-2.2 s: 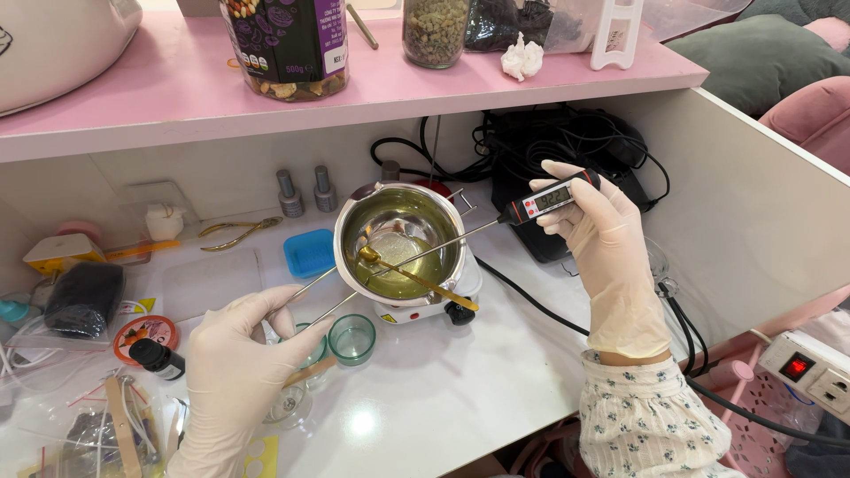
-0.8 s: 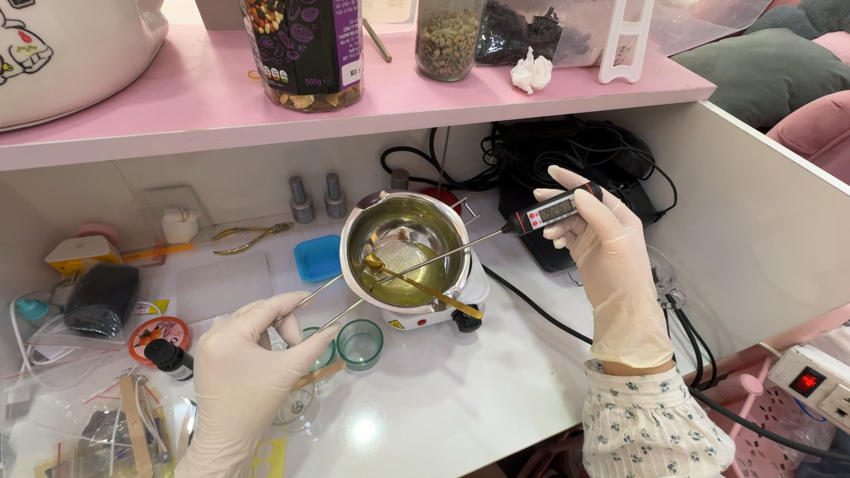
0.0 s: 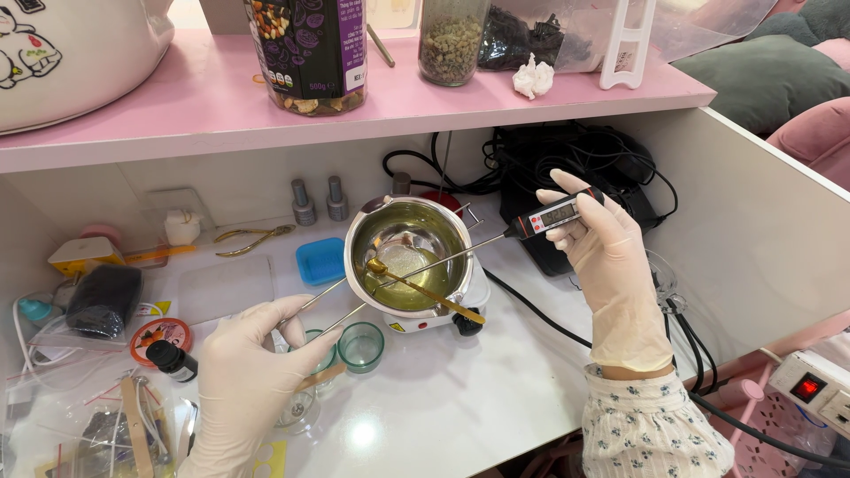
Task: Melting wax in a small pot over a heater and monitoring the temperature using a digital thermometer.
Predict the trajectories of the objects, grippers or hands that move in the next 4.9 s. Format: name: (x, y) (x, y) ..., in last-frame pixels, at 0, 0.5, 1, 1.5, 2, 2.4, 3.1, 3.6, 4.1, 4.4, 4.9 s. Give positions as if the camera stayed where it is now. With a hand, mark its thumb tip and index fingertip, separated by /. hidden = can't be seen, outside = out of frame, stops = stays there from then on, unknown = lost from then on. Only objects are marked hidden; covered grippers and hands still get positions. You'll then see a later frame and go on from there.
small steel melting pot with wire handle: (408, 256) (409, 258) (408, 258) (407, 258) (406, 257) (400, 257) (391, 255) (390, 258) (394, 256) (401, 256) (406, 255)
left hand: (331, 342)/(315, 302) (331, 342)/(314, 303) (331, 342)/(312, 303) (330, 341)/(312, 303) (328, 341)/(309, 304) (321, 343)/(305, 305) (309, 342)/(293, 303) (308, 346)/(292, 305) (315, 344)/(298, 307) (321, 341)/(303, 302) (329, 338)/(310, 298)
right hand: (583, 202)/(560, 175) (600, 192)/(558, 177) (608, 189)/(558, 182) (605, 191)/(556, 184) (606, 192)/(555, 186) (600, 194)/(551, 186) (594, 191)/(544, 185) (591, 192)/(541, 186) (595, 194)/(546, 188) (601, 196)/(552, 189) (607, 198)/(557, 190)

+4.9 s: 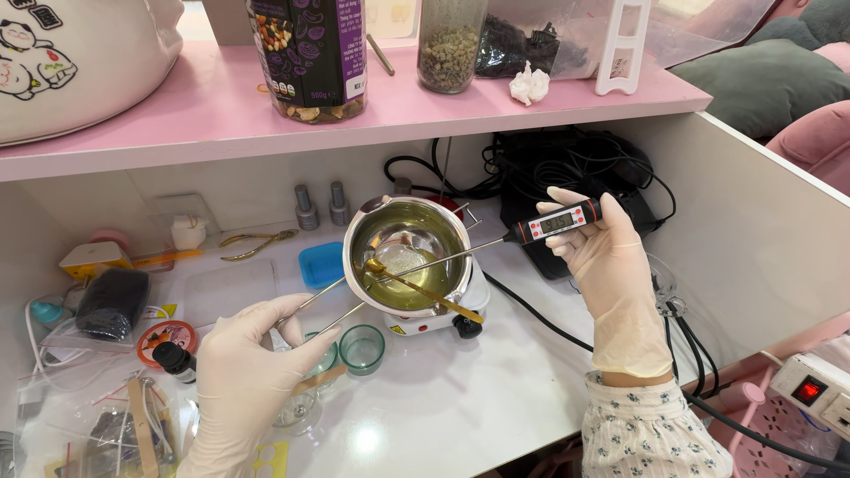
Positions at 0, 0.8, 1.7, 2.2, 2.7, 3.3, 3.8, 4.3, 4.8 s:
small steel melting pot with wire handle: (408, 258) (408, 254) (388, 255) (388, 259) (389, 260) stops
digital probe thermometer: (552, 222) (554, 219) (534, 218) stops
left hand: (332, 340)/(313, 300) (332, 336)/(313, 299) (308, 339)/(290, 299) (307, 345)/(289, 305) (309, 345)/(291, 305) (311, 347)/(293, 307) stops
right hand: (607, 200)/(558, 193) (608, 197)/(558, 189) (587, 194)/(538, 188) stops

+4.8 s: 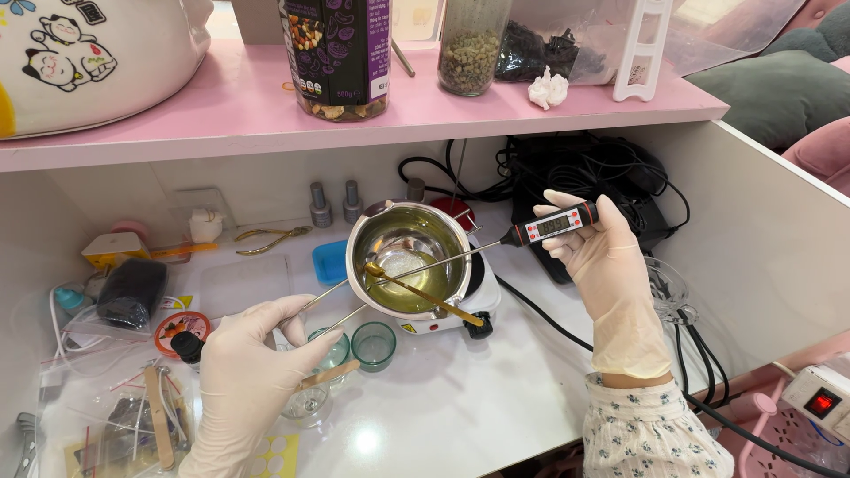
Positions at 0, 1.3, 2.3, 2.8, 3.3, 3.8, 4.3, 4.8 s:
digital probe thermometer: (550, 224) (552, 227) (549, 227) (548, 226) (557, 226) (571, 215) (566, 199) (545, 197)
right hand: (605, 201)/(555, 195) (607, 203)/(556, 197) (598, 203)/(555, 196) (596, 203)/(554, 196) (605, 197)/(562, 191) (606, 191)/(577, 177) (608, 161)/(568, 161) (582, 163)/(544, 171)

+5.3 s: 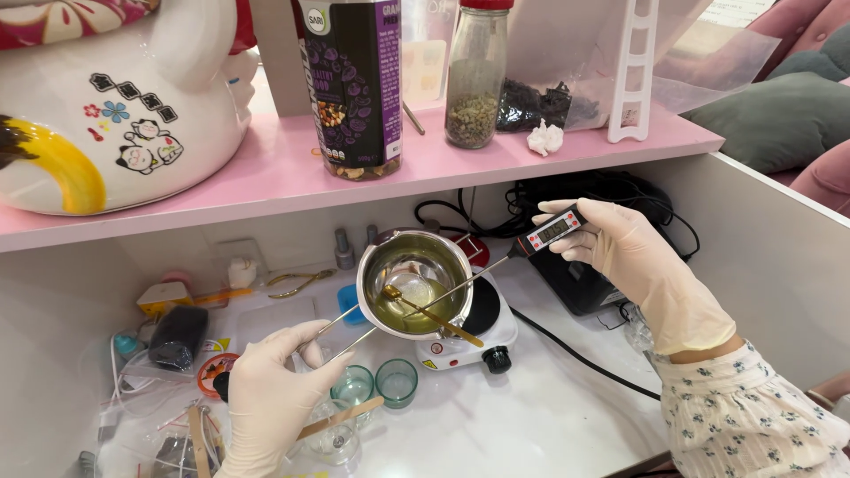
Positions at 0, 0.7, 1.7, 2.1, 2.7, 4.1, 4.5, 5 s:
small steel melting pot with wire handle: (414, 284) (415, 276) (420, 274) (422, 276) (425, 280) (410, 261) (410, 261) (419, 266)
left hand: (342, 363)/(329, 327) (343, 354)/(329, 318) (349, 352)/(333, 315) (355, 354)/(336, 316) (360, 356)/(344, 323) (366, 342)/(335, 320) (358, 350)/(337, 320) (369, 352)/(344, 321)
right hand: (584, 204)/(548, 207) (580, 206)/(548, 207) (581, 211)/(550, 210) (581, 211)/(551, 210) (579, 215)/(548, 211) (563, 222)/(545, 206) (567, 220)/(543, 212) (579, 208)/(548, 211)

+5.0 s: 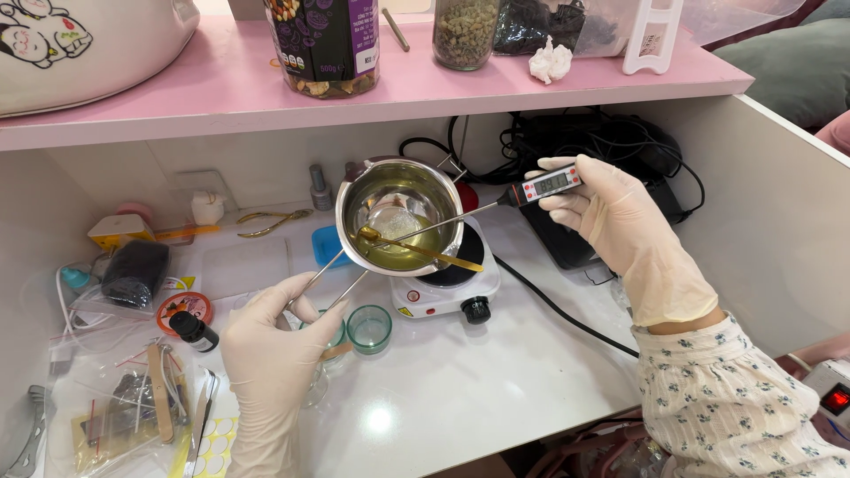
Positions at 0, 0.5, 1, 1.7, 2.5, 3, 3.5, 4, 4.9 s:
digital probe thermometer: (546, 185) (573, 171) (573, 170) (566, 171) (558, 179) stops
right hand: (582, 161)/(546, 163) (588, 165)/(574, 140) (590, 161)/(574, 141) (621, 136)/(569, 150) (601, 148)/(560, 153) (598, 156)/(556, 151) stops

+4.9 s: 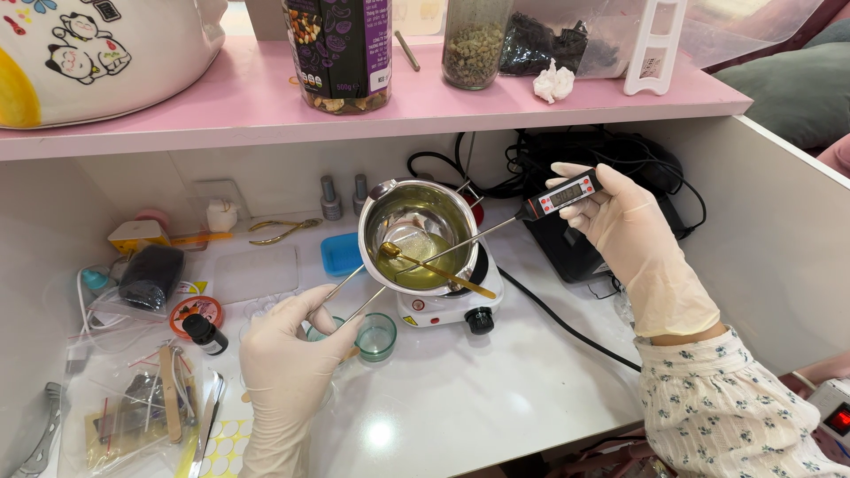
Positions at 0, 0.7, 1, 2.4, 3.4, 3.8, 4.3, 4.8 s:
small steel melting pot with wire handle: (418, 238) (420, 239) (420, 239) (420, 241) (419, 244) (433, 240) (455, 243) (455, 243)
digital probe thermometer: (563, 195) (564, 194) (563, 195) (569, 194) (573, 193) (616, 178) (652, 164) (648, 165)
left hand: (355, 325)/(334, 284) (358, 327)/(336, 287) (359, 326)/(337, 287) (357, 328)/(336, 287) (356, 329)/(335, 292) (374, 317)/(356, 285) (397, 302)/(374, 277) (396, 303)/(375, 280)
right hand: (602, 172)/(560, 168) (601, 172)/(560, 168) (600, 170)/(559, 167) (609, 168)/(569, 166) (614, 164)/(575, 164) (661, 150)/(624, 142) (703, 138)/(668, 124) (698, 142)/(661, 130)

